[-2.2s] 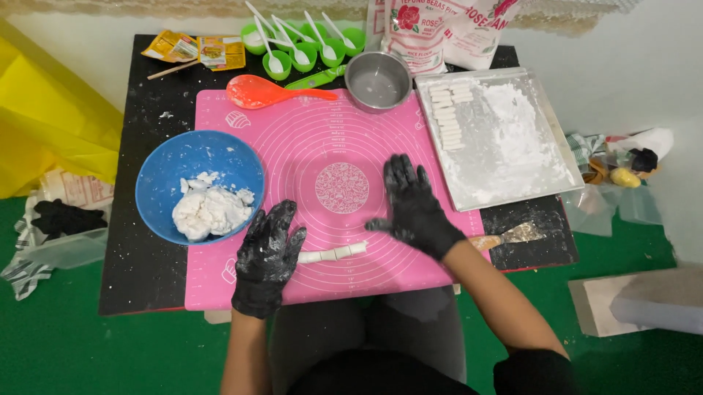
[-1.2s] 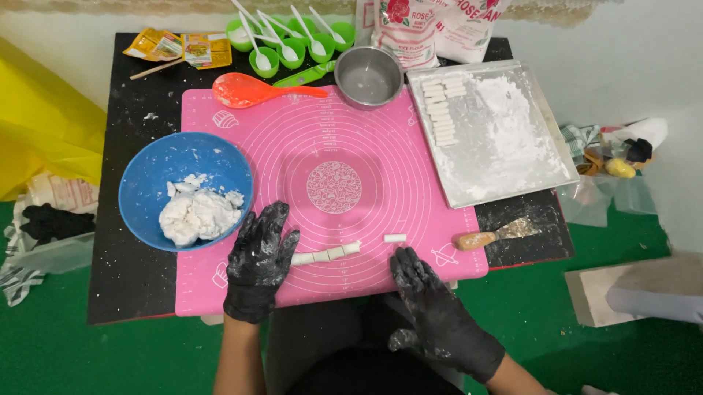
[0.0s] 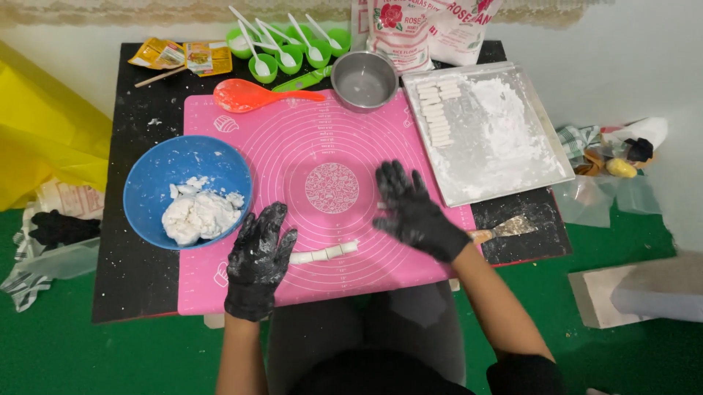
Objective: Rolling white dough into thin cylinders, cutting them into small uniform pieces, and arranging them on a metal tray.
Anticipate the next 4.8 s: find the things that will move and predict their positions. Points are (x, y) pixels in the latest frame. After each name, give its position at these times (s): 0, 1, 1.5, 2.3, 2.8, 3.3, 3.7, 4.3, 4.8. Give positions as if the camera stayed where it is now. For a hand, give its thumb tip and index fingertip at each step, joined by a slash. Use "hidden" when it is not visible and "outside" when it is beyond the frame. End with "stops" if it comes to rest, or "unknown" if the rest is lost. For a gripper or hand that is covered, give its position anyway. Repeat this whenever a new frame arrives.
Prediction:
small white dough cylinder: (381, 205) hidden hidden hidden (393, 252) (388, 252) (384, 252) (389, 247) (392, 243)
right hand: (372, 227)/(378, 172) (366, 195)/(389, 141) (352, 285)/(367, 208) (354, 283)/(370, 201) (376, 339)/(389, 265) (351, 254)/(373, 183) (377, 297)/(382, 250) (358, 272)/(378, 205) (467, 249)/(465, 222)

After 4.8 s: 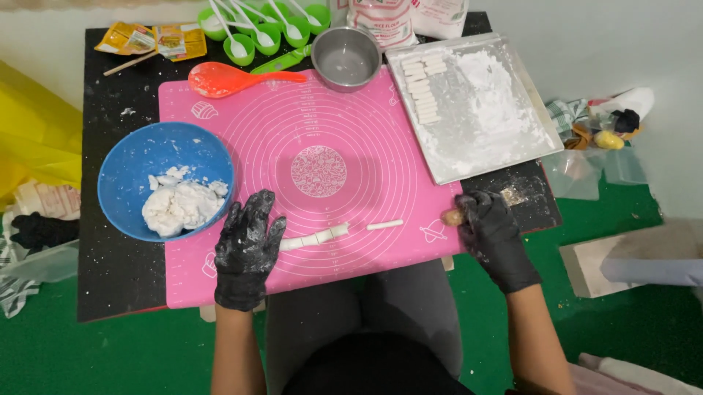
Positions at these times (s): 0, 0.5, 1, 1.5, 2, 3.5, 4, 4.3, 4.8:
wooden-handled metal scraper: (485, 206) (462, 218) (431, 212) (434, 208) (409, 217) (479, 196) stops
left hand: (286, 217)/(269, 195) (286, 217)/(269, 195) (284, 216)/(266, 194) (286, 218)/(266, 194) (288, 218)/(265, 194) (366, 226)/(361, 222) (347, 187)/(340, 189) (342, 213)/(324, 172) (309, 201)/(303, 183)
right hand: (460, 226)/(457, 199) (412, 214)/(415, 200) (382, 214)/(385, 199) (382, 214)/(385, 197) (359, 222)/(360, 203) (404, 224)/(402, 215) (371, 201)/(365, 193) (390, 204)/(379, 179) (392, 269)/(386, 237)

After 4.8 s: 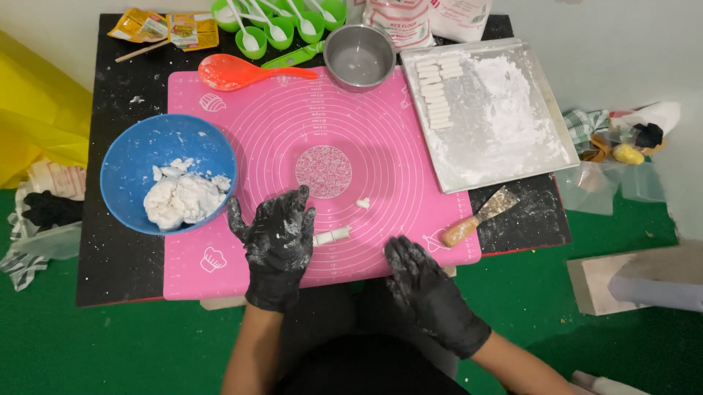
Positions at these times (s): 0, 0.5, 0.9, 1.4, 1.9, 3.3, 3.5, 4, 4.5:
small white dough cylinder: hidden hidden hidden (397, 248) hidden (438, 221) (479, 113) (451, 75) (450, 74)
left hand: (310, 205)/(305, 187) (327, 220)/(321, 200) (329, 223)/(321, 200) (334, 230)/(323, 199) (332, 233)/(324, 205) (325, 224)/(311, 194) (313, 220)/(298, 195) (299, 215)/(293, 197) (299, 213)/(292, 197)
right hand: (391, 278)/(387, 246) (386, 279)/(384, 243) (380, 253)/(385, 207) (386, 303)/(392, 254) (366, 268)/(382, 214) (437, 210)/(429, 212) (480, 109)/(475, 98) (462, 84)/(455, 71) (460, 76)/(455, 65)

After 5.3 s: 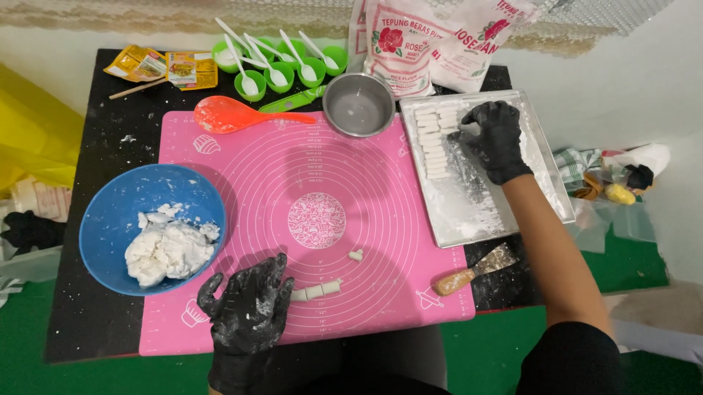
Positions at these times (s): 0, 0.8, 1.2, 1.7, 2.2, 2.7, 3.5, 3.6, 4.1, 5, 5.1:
small white dough cylinder: (332, 286) (332, 286) (332, 286) (332, 286) (332, 286) (332, 286) (332, 286) (332, 286) (332, 286) (332, 293) (344, 297)
left hand: (288, 274)/(282, 257) (281, 281)/(276, 260) (288, 286)/(280, 264) (294, 295)/(287, 273) (291, 293)/(284, 273) (288, 284)/(267, 302) (289, 273)/(261, 255) (287, 273)/(260, 256) (289, 276)/(261, 254) (286, 274)/(267, 254) (286, 274)/(267, 254)
right hand: (453, 134)/(470, 120) (448, 145)/(444, 142) (361, 273)/(345, 252) (348, 284)/(338, 266) (355, 275)/(352, 264) (398, 313)/(388, 292) (418, 321)/(403, 304) (425, 311)/(415, 293) (280, 260)/(223, 261) (325, 301)/(335, 271) (345, 300)/(346, 253)

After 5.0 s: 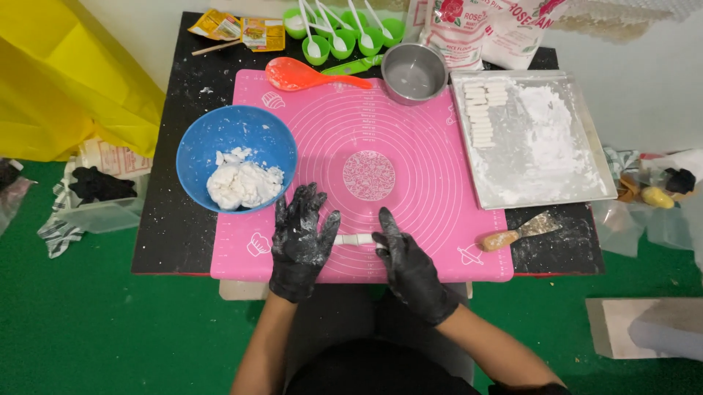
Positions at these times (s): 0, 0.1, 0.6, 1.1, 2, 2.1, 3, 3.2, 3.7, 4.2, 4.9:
small white dough cylinder: (380, 238) (390, 245) (424, 212) hidden hidden hidden (427, 228) (426, 230) (424, 234) hidden hidden
right hand: (373, 245)/(384, 218) (390, 247)/(394, 205) (450, 212)/(437, 177) (388, 212)/(408, 165) (383, 259)/(408, 192) (389, 280)/(410, 216) (392, 293)/(410, 233) (382, 239)/(411, 173) (390, 324)/(409, 249) (382, 238)/(414, 174) (389, 272)/(420, 206)

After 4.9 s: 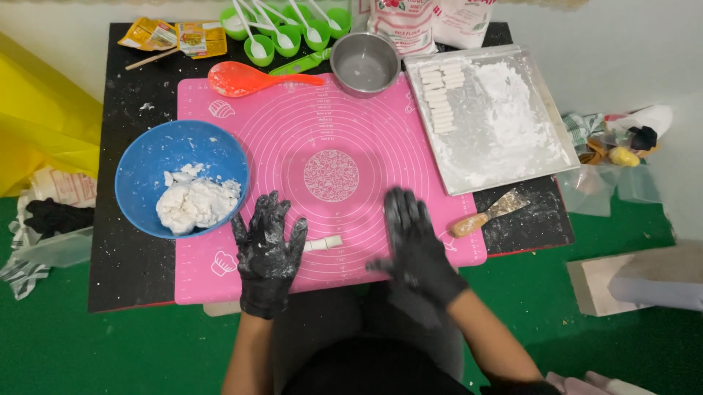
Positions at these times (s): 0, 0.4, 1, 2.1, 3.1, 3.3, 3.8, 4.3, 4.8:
wooden-handled metal scraper: (487, 215) (487, 215) (487, 215) (492, 220) (452, 234) (450, 235) (475, 240) (505, 227) (490, 210)
small white dough cylinder: hidden (391, 218) hidden (407, 243) stops
left hand: (305, 221)/(287, 203) (305, 222)/(287, 204) (305, 222)/(288, 203) (309, 225)/(300, 212) (399, 248)/(378, 241) (398, 247)/(377, 242) (396, 238)/(380, 221) (438, 242)/(420, 226) (336, 189)/(344, 199)
right hand: (365, 269)/(387, 199) (376, 281)/(393, 210) (359, 251)/(377, 182) (460, 237)/(454, 218) (451, 208)/(463, 211) (450, 207)/(461, 211) (490, 224)/(480, 246) (482, 219)/(474, 221) (434, 226)/(439, 211)

